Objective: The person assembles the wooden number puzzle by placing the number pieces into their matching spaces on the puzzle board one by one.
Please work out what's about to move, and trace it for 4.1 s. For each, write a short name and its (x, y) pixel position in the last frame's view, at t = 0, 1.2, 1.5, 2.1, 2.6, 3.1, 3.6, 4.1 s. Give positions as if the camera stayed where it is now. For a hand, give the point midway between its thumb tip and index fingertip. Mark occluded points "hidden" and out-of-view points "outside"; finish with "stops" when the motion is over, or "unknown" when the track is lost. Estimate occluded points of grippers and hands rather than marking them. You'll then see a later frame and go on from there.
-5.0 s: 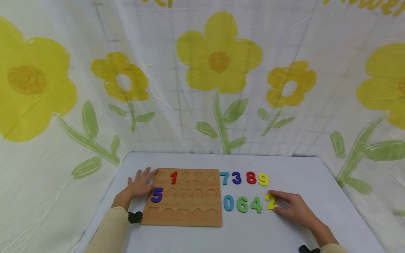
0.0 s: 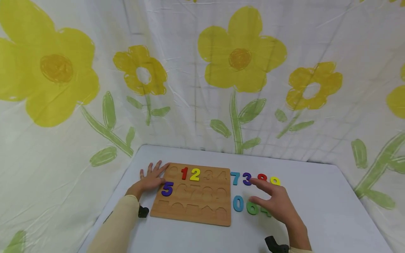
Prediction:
green number 4 piece: (266, 211) (266, 211) (266, 208) (266, 207) (265, 194) (248, 175) (236, 167) (226, 170)
right hand: (246, 189) (265, 207) (265, 208) (265, 208) (265, 194) (248, 175) (236, 167) (224, 170)

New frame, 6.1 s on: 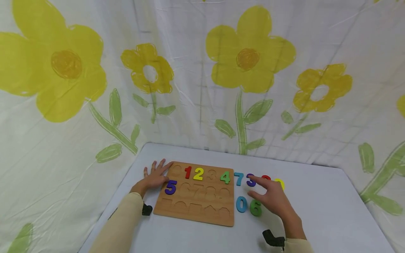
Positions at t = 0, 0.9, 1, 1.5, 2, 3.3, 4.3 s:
green number 6 piece: (256, 207) (256, 207) (256, 207) (255, 207) (255, 206) (227, 181) (188, 183)
right hand: (246, 185) (255, 207) (255, 207) (253, 207) (253, 207) (226, 181) (185, 184)

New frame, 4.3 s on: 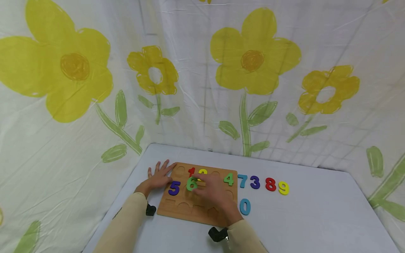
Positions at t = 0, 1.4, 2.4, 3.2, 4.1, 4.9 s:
light blue number 0 piece: (245, 207) (245, 207) (245, 207) (245, 207) (244, 206) (235, 185)
right hand: (189, 185) (190, 188) (239, 193) (244, 203) (241, 205) (232, 185)

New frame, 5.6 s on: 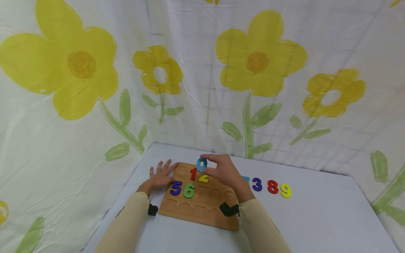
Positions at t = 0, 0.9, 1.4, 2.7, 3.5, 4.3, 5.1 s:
light blue number 0 piece: (202, 164) (182, 170) stops
right hand: (198, 165) (177, 169) (175, 170) (227, 166) (281, 183) (288, 190) (282, 190)

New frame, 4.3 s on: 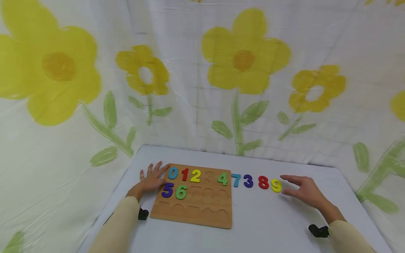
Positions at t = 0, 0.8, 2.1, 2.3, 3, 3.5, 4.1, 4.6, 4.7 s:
yellow number 9 piece: (277, 186) (276, 185) (254, 187) (248, 186) (228, 192) (223, 195) stops
right hand: (278, 185) (272, 185) (251, 187) (244, 187) (223, 193) (218, 195) (216, 196) (223, 192) (228, 189)

